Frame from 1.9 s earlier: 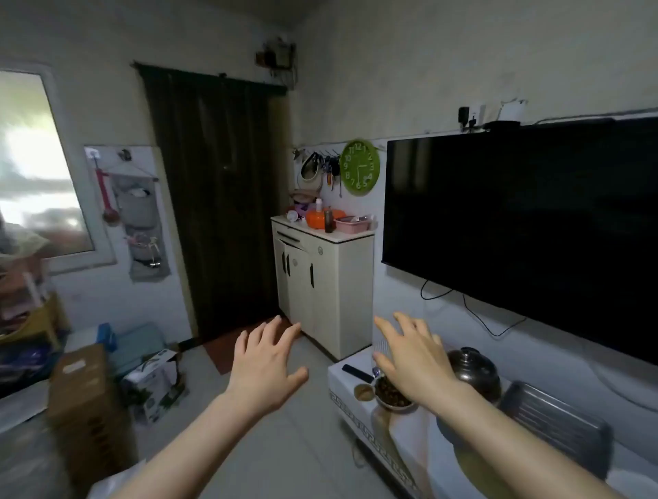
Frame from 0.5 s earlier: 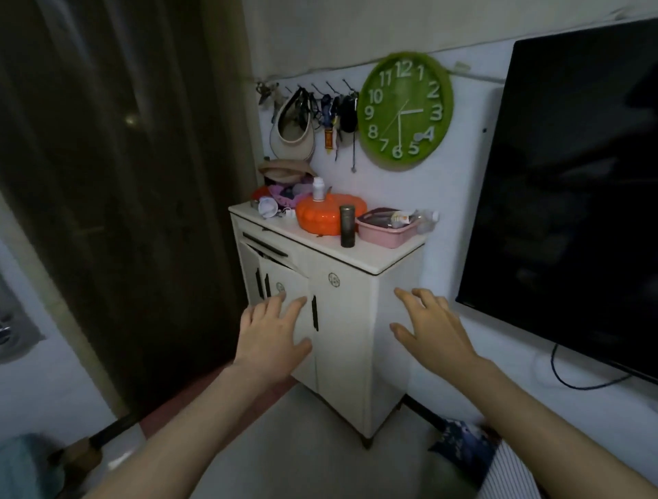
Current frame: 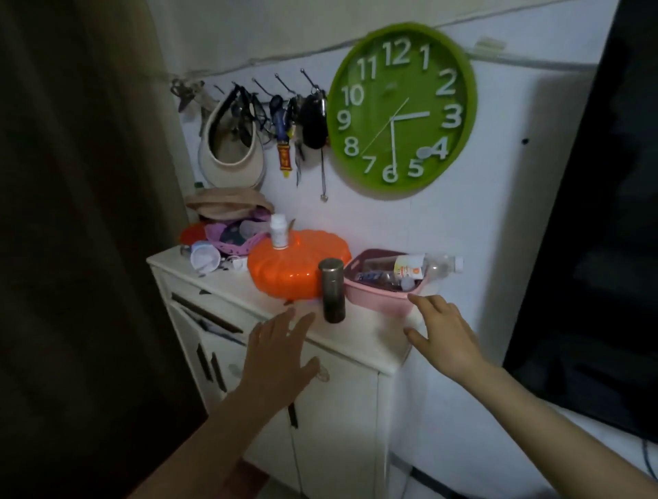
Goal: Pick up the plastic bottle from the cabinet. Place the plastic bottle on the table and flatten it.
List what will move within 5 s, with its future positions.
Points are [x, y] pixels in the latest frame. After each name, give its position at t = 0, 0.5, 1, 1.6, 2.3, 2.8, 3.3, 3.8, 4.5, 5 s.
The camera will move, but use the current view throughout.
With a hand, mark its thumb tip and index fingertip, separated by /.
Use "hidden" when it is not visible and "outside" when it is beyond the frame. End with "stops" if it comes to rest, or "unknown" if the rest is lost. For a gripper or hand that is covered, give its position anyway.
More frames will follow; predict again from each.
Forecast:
clear plastic bottle with blue label: [381, 279] [381, 279] [380, 282] [386, 261] [553, 464] hidden hidden hidden hidden hidden
small white bottle cap: [407, 283] [407, 283] [405, 282] [410, 267] outside hidden hidden hidden hidden hidden
left hand: [322, 355]/[312, 307] [371, 230]/[380, 206] [369, 279]/[378, 269] [370, 266]/[384, 254] [526, 469]/[532, 432] unknown
right hand: [406, 327]/[411, 293] [403, 286]/[414, 269] [402, 281]/[411, 276] [406, 281]/[421, 274] outside unknown

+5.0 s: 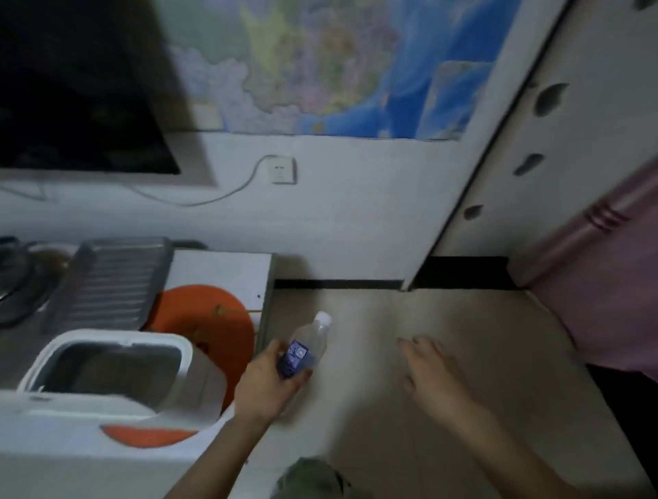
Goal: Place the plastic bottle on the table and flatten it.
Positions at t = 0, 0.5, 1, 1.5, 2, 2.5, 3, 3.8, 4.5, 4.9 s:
clear plastic bottle with blue label: [301, 352] [233, 253] [179, 224] [166, 204] [175, 204] [179, 194] [185, 204] [201, 269] [207, 280] [209, 270]
small white bottle cap: [323, 320] [241, 230] [173, 208] [155, 193] [156, 178] [168, 173] [172, 183] [193, 238] [203, 266] [203, 267]
left hand: [312, 370]/[292, 354] [246, 257]/[227, 261] [196, 220]/[171, 227] [184, 200]/[151, 201] [186, 201]/[157, 200] [193, 198]/[164, 184] [198, 204]/[169, 196] [215, 269]/[196, 269] [214, 274]/[205, 282] [210, 268]/[210, 276]
right hand: [402, 371]/[397, 335] [288, 236]/[277, 217] [188, 196]/[164, 185] [153, 186]/[149, 190] [153, 165]/[140, 171] [169, 159]/[147, 163] [165, 168]/[159, 178] [201, 256]/[191, 255] [202, 263]/[192, 259] [221, 277]/[202, 267]

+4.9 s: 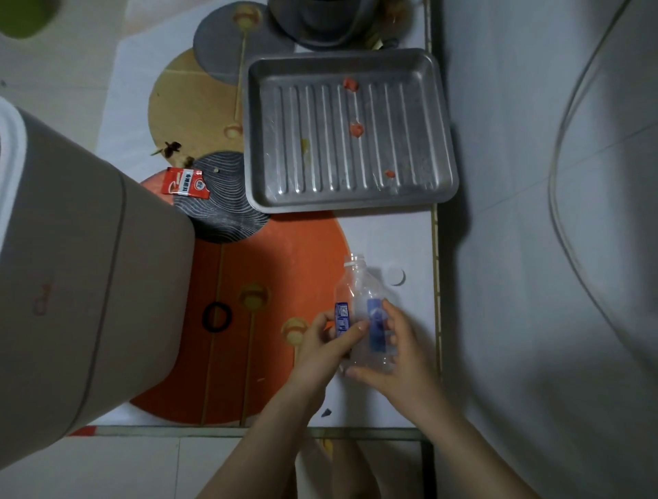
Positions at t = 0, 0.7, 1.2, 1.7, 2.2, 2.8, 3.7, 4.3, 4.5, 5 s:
clear plastic bottle with blue label: [363, 321] [352, 330] hidden hidden hidden hidden [323, 342] [329, 338] [329, 333] [324, 335]
left hand: [366, 327]/[356, 319] [346, 327]/[337, 283] [326, 288]/[309, 252] [323, 290]/[314, 259] [323, 294]/[314, 268] [324, 294]/[314, 266] [321, 359]/[295, 305] [339, 342]/[320, 350] [339, 337]/[325, 342] [328, 341]/[320, 317]
right hand: [337, 368]/[375, 299] [359, 331]/[354, 283] [333, 289]/[343, 258] [327, 292]/[341, 256] [323, 306]/[340, 261] [325, 314]/[341, 265] [337, 289]/[347, 259] [351, 303]/[362, 269] [355, 294]/[364, 267] [384, 285]/[390, 254]

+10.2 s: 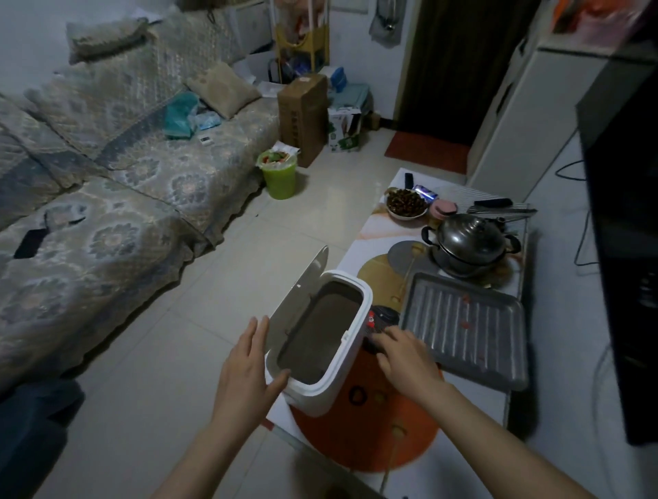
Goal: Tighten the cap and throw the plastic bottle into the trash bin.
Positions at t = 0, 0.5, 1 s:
white trash bin lid: [294, 299] [315, 323] [318, 325]
left hand: [297, 364]/[263, 311] [343, 385]/[332, 337] [341, 391]/[340, 341]
right hand: [377, 348]/[372, 330] [432, 421]/[423, 397] [448, 459]/[432, 435]

